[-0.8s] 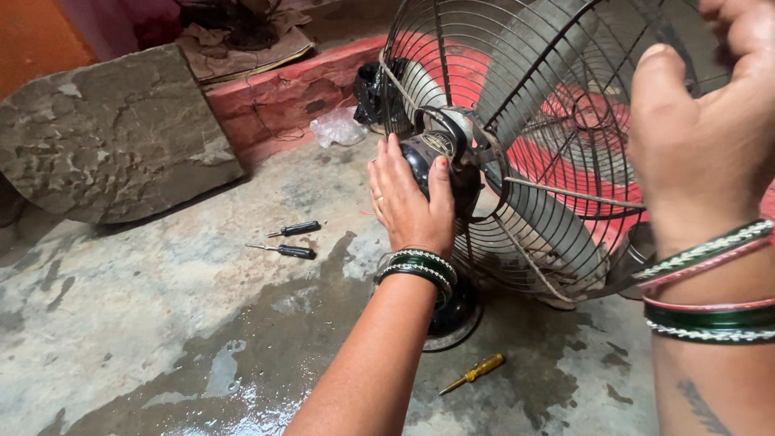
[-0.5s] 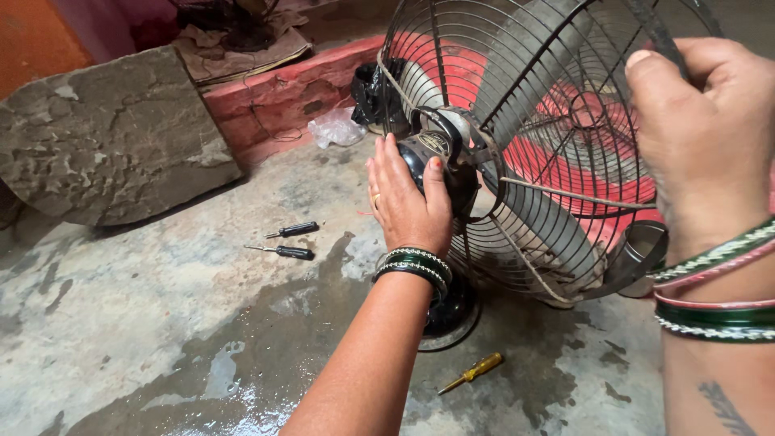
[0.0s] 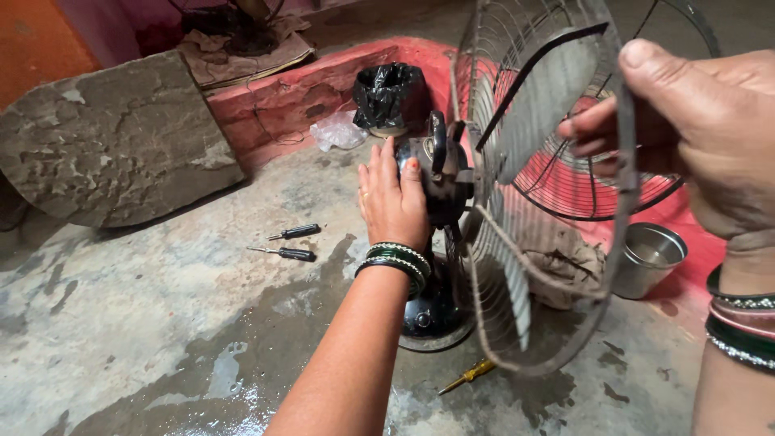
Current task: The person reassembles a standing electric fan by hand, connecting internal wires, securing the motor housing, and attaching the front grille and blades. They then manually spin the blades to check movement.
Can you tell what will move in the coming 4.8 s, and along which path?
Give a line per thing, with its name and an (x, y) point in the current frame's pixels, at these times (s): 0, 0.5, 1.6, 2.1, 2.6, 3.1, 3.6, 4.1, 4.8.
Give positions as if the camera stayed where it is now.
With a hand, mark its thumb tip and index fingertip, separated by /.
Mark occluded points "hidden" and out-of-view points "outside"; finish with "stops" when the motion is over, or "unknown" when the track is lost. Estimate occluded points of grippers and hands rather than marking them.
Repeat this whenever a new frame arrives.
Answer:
black metal table fan: (484, 188) (454, 210) (447, 216) (446, 223) (445, 223) (447, 223) (440, 220) (439, 219) (446, 220)
left hand: (413, 164)/(387, 140) (401, 161)/(381, 153) (328, 158)/(321, 125) (290, 266)/(277, 248) (316, 292)/(326, 287) (335, 305)/(318, 292) (203, 236)/(182, 230) (197, 226)/(178, 214) (205, 231)/(204, 213)
right hand: (637, 51)/(595, 114) (522, 107)/(550, 139) (705, 48)/(673, 44) (636, 242)/(586, 236) (576, 261)/(523, 246) (585, 276)/(570, 263) (492, 250)/(553, 206) (472, 227)/(514, 175) (417, 348)/(435, 342)

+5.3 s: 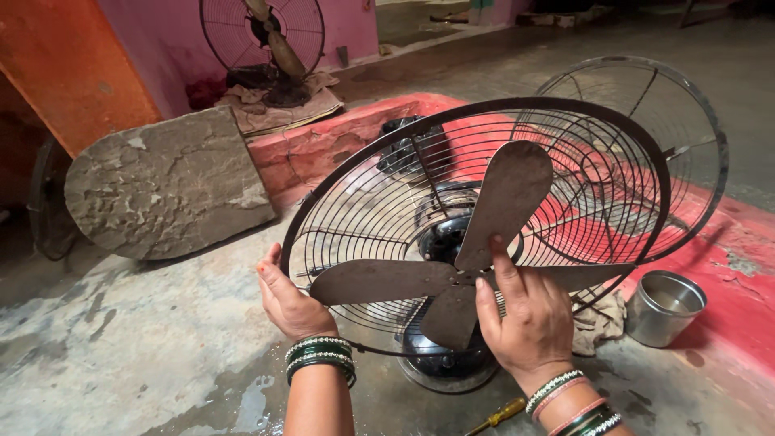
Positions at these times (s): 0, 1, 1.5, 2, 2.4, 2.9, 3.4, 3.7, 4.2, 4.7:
left hand: (255, 268)/(277, 243) (263, 267)/(287, 247) (260, 268)/(290, 250) stops
right hand: (480, 285)/(497, 234) (488, 269)/(529, 219) (435, 342)/(431, 333) (449, 265)/(449, 219) (454, 332)/(465, 327) (439, 294)/(440, 255) (403, 287)/(382, 243) (409, 273)/(393, 223) (483, 310)/(492, 366) (453, 310)/(457, 320)

